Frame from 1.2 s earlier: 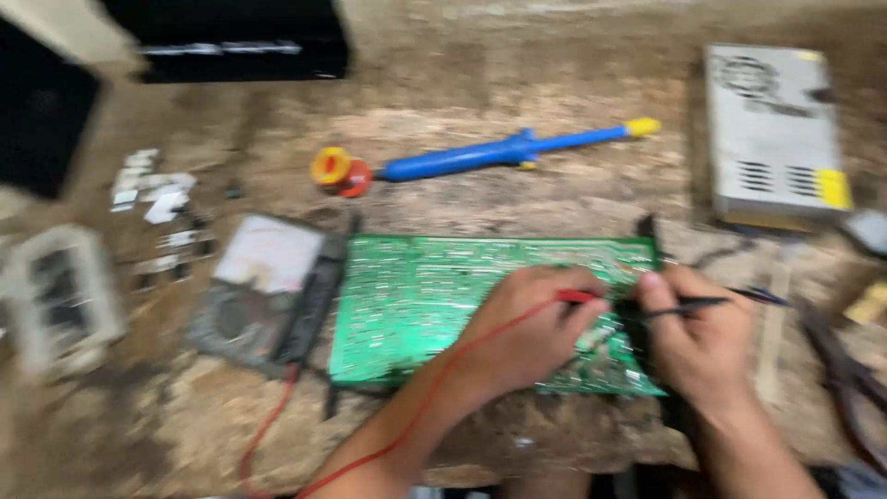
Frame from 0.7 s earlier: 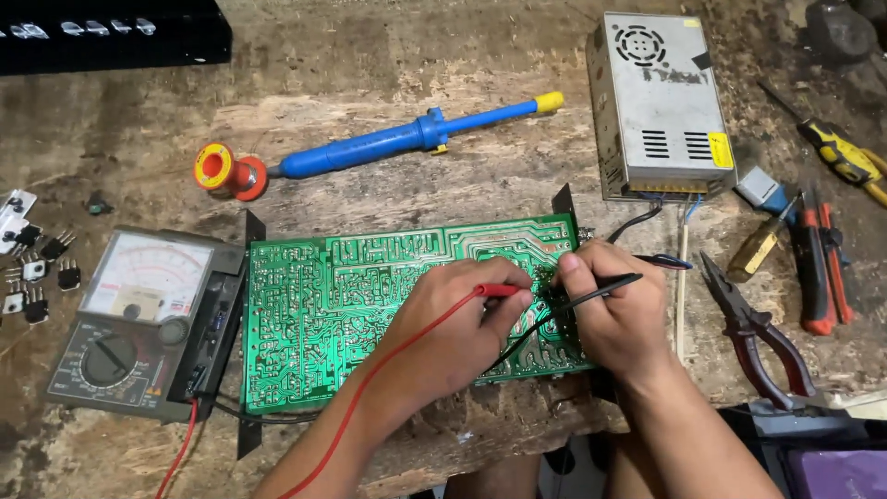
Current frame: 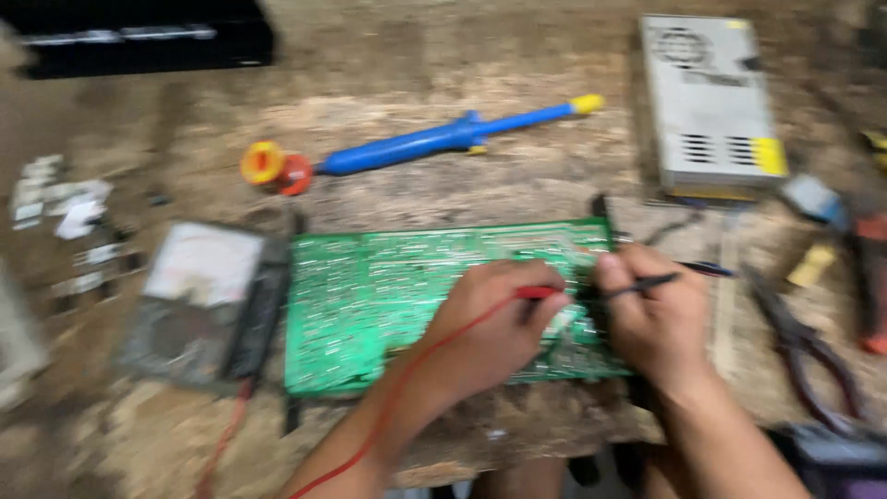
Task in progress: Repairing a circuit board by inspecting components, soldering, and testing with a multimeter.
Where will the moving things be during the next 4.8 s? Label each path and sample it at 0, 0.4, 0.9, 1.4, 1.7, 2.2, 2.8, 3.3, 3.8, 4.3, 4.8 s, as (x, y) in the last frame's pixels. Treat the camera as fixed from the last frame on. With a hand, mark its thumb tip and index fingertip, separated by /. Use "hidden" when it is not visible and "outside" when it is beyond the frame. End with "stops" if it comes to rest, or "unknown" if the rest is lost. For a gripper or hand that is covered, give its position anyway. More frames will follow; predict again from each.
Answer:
right hand: (604, 253)/(609, 294) (607, 249)/(595, 269) (606, 257)/(598, 282) (604, 256)/(599, 282) (610, 252)/(602, 272) (605, 254)/(611, 295) (605, 256)/(603, 284) (606, 257)/(611, 290) (607, 253)/(607, 287) (615, 259)/(606, 288) (606, 262)/(600, 288)

